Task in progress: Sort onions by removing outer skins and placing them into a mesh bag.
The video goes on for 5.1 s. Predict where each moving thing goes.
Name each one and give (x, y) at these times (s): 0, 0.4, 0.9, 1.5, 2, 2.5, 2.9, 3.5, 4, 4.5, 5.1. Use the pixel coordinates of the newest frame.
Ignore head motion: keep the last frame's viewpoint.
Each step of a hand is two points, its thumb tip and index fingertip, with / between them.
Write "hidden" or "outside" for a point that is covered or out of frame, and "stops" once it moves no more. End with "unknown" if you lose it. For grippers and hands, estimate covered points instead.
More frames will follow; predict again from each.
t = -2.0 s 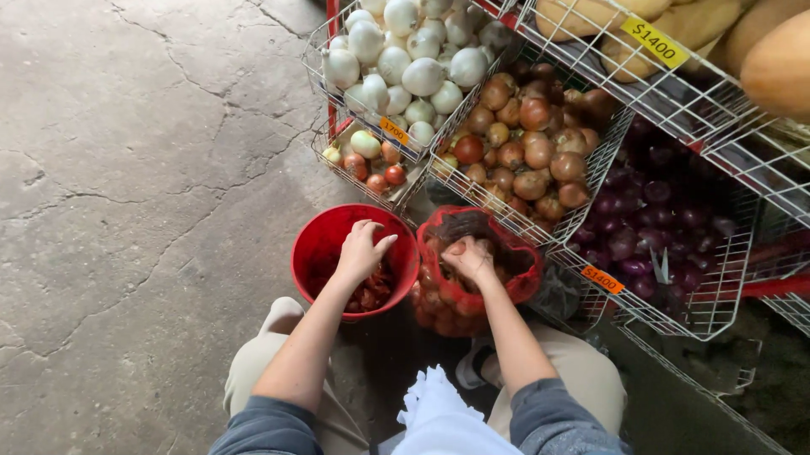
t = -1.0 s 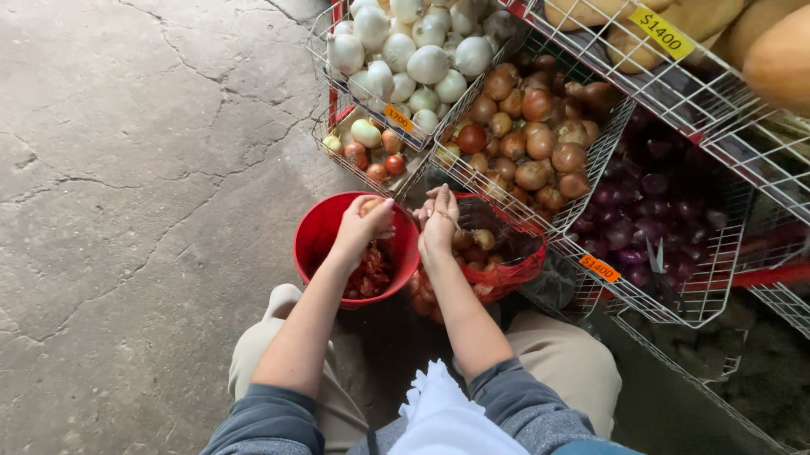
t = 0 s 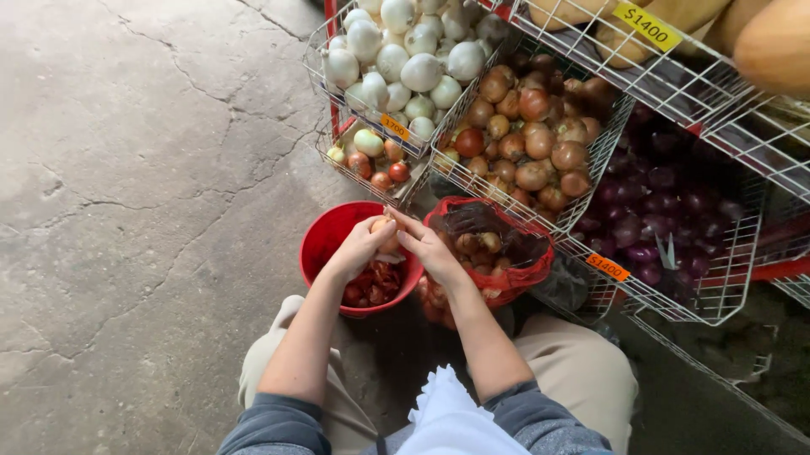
brown onion: (383, 230) (399, 232) (408, 248) hidden hidden hidden hidden hidden hidden hidden hidden
brown onion: hidden hidden hidden hidden hidden hidden (464, 237) (376, 231) (365, 223) (351, 215) (369, 227)
left hand: (391, 220)/(401, 219) (382, 210)/(385, 221) (363, 218)/(352, 230) (390, 261)/(369, 248) (390, 266)/(373, 250) (391, 265)/(373, 250) (404, 224)/(404, 220) (389, 218)/(390, 220) (350, 200)/(369, 200) (326, 198)/(361, 193) (381, 212)/(383, 203)
right hand: (398, 231)/(389, 211) (407, 224)/(402, 209) (399, 241)/(399, 234) (489, 258)/(478, 259) (461, 268)/(461, 266) (462, 277)/(462, 264) (450, 253)/(468, 218) (395, 246)/(402, 240) (411, 226)/(413, 229) (380, 232)/(402, 190) (376, 245)/(381, 195)

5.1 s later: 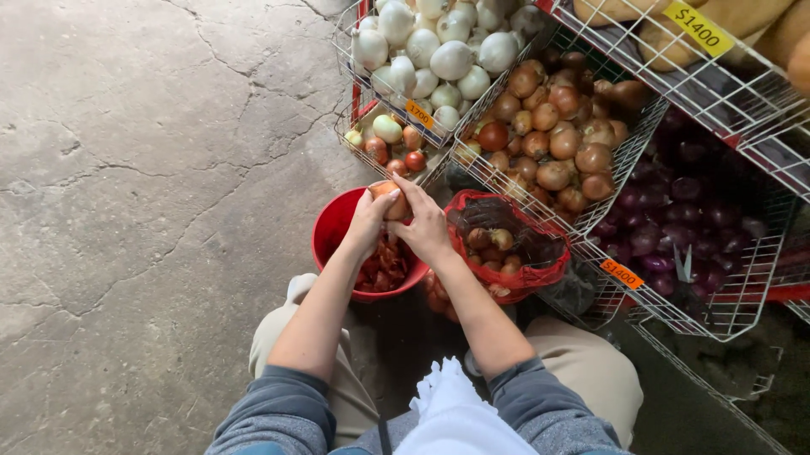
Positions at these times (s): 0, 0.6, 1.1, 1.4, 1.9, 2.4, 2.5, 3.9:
brown onion: (387, 200) (462, 173) (633, 109) stops
right hand: (385, 224)/(396, 174) (471, 174)/(468, 164) (484, 261)/(485, 255) (471, 267)/(471, 256) (468, 280)/(476, 265) (475, 280)/(480, 269) (474, 276)/(484, 259) (425, 215)/(421, 210)

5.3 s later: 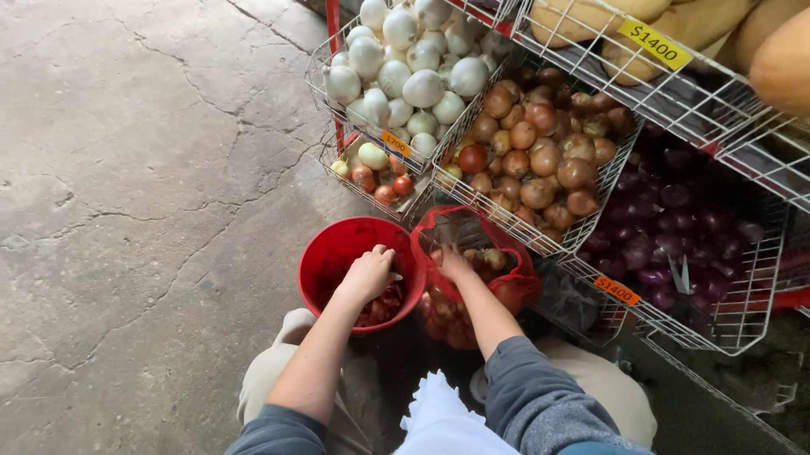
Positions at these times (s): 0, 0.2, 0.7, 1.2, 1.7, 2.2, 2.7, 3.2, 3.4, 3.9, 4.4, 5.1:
brown onion: hidden hidden (441, 256) (387, 246) (400, 258) (439, 206) hidden hidden hidden hidden hidden hidden
brown onion with dark patch: hidden hidden hidden hidden hidden hidden hidden hidden hidden hidden (477, 259) (401, 229)
left hand: (398, 280)/(390, 257) (394, 279)/(387, 260) (403, 241)/(407, 244) (377, 225)/(388, 222) (391, 231)/(399, 232) (363, 222)/(361, 212) (388, 240)/(373, 226) (391, 245)/(376, 229) (389, 246)/(375, 230) (392, 245)/(378, 229) (402, 239)/(397, 231) (383, 224)/(404, 206)
right hand: (433, 263)/(439, 244) (442, 261)/(451, 242) (428, 274)/(452, 241) (375, 263)/(403, 213) (416, 236)/(393, 237) (455, 213)/(441, 203) (481, 283)/(480, 278) (474, 280)/(476, 269) (478, 287)/(482, 269) (481, 280)/(485, 274) (472, 275)/(485, 251) (391, 256)/(404, 203)

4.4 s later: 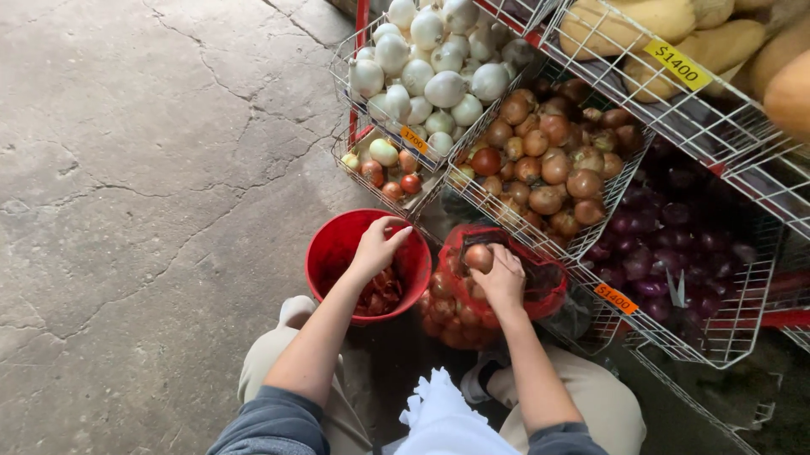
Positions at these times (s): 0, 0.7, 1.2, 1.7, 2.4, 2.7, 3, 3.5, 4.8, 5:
brown onion with dark patch: (478, 258) (412, 219) (410, 221) (427, 230) hidden hidden hidden hidden hidden hidden
brown onion: hidden hidden hidden hidden hidden hidden hidden (475, 261) (376, 214) (380, 219)
left hand: (408, 232)/(403, 223) (395, 212)/(416, 197) (400, 212)/(414, 200) (403, 219)/(392, 210) (405, 229)/(390, 214) (405, 229)/(391, 213) (402, 230)/(388, 215) (402, 223)/(401, 216) (357, 194)/(389, 198) (360, 198)/(385, 198)
right hand: (472, 273)/(486, 251) (401, 244)/(418, 194) (396, 243)/(424, 197) (426, 230)/(434, 216) (483, 274)/(484, 273) (463, 285)/(476, 269) (472, 295)/(477, 275) (465, 279)/(485, 250) (435, 227)/(437, 219) (405, 251)/(416, 216)

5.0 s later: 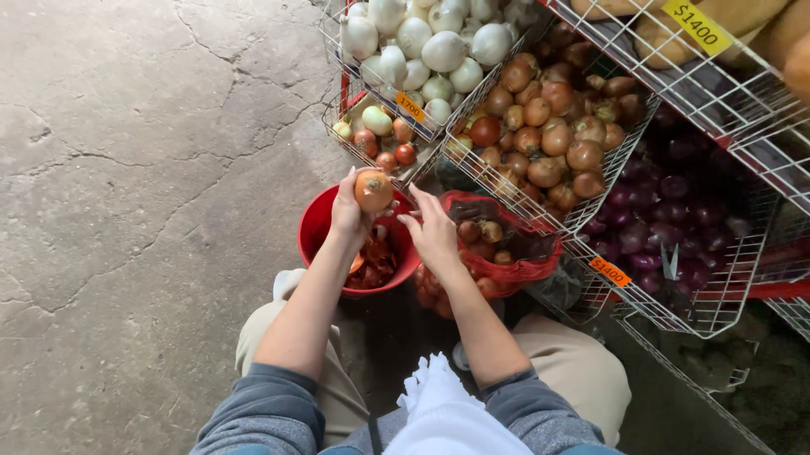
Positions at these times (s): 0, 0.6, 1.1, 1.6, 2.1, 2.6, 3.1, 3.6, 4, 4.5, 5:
brown onion: (372, 191) (562, 108) hidden hidden hidden hidden hidden hidden hidden hidden hidden
pale brown onion: hidden hidden hidden hidden hidden hidden hidden (475, 260) (420, 209) (399, 219) (400, 217)
left hand: (352, 168)/(377, 169) (383, 190)/(385, 174) (377, 191)/(375, 182) (375, 195)/(374, 187) (377, 198)/(376, 190) (375, 193)/(373, 185) (374, 202)/(372, 196) (396, 203)/(397, 200) (400, 196)/(429, 212) (374, 187)/(411, 208) (382, 197)/(376, 206)
right hand: (399, 224)/(411, 188) (566, 147)/(545, 124) (459, 252)/(467, 247) (455, 264)/(461, 259) (459, 261)/(457, 260) (457, 278)/(465, 262) (460, 275)/(460, 273) (466, 271)/(484, 248) (412, 219)/(429, 186) (393, 210)/(393, 199) (408, 210)/(391, 205)

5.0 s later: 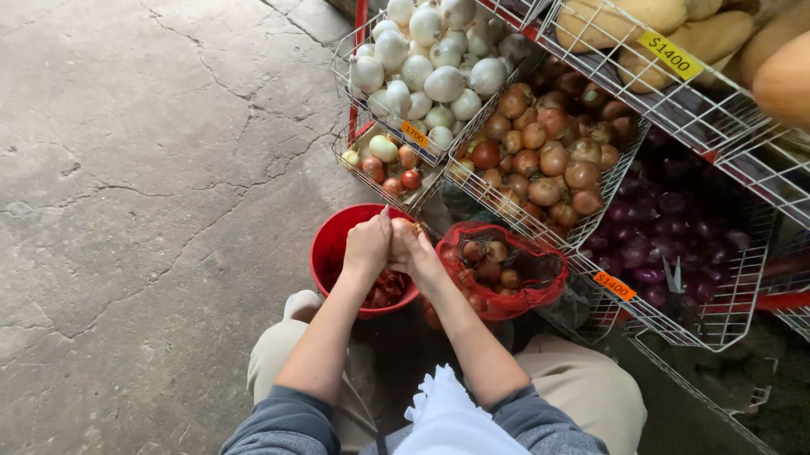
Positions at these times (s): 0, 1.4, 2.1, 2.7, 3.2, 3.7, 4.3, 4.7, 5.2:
brown onion: hidden hidden (455, 243) (413, 233) (459, 218) (567, 131) stops
left hand: (387, 216)/(382, 225) (397, 251)/(382, 242) (430, 247)/(439, 241) (411, 216)/(407, 225) (399, 218)/(390, 233) (402, 229)/(392, 221) stops
right hand: (412, 228)/(396, 224) (461, 297)/(476, 284) (443, 256)/(463, 223) (400, 259)/(421, 213) (454, 225)/(454, 213) (493, 280)/(490, 278) (461, 291)/(477, 268) (463, 276)/(466, 257) (459, 279)/(472, 262)

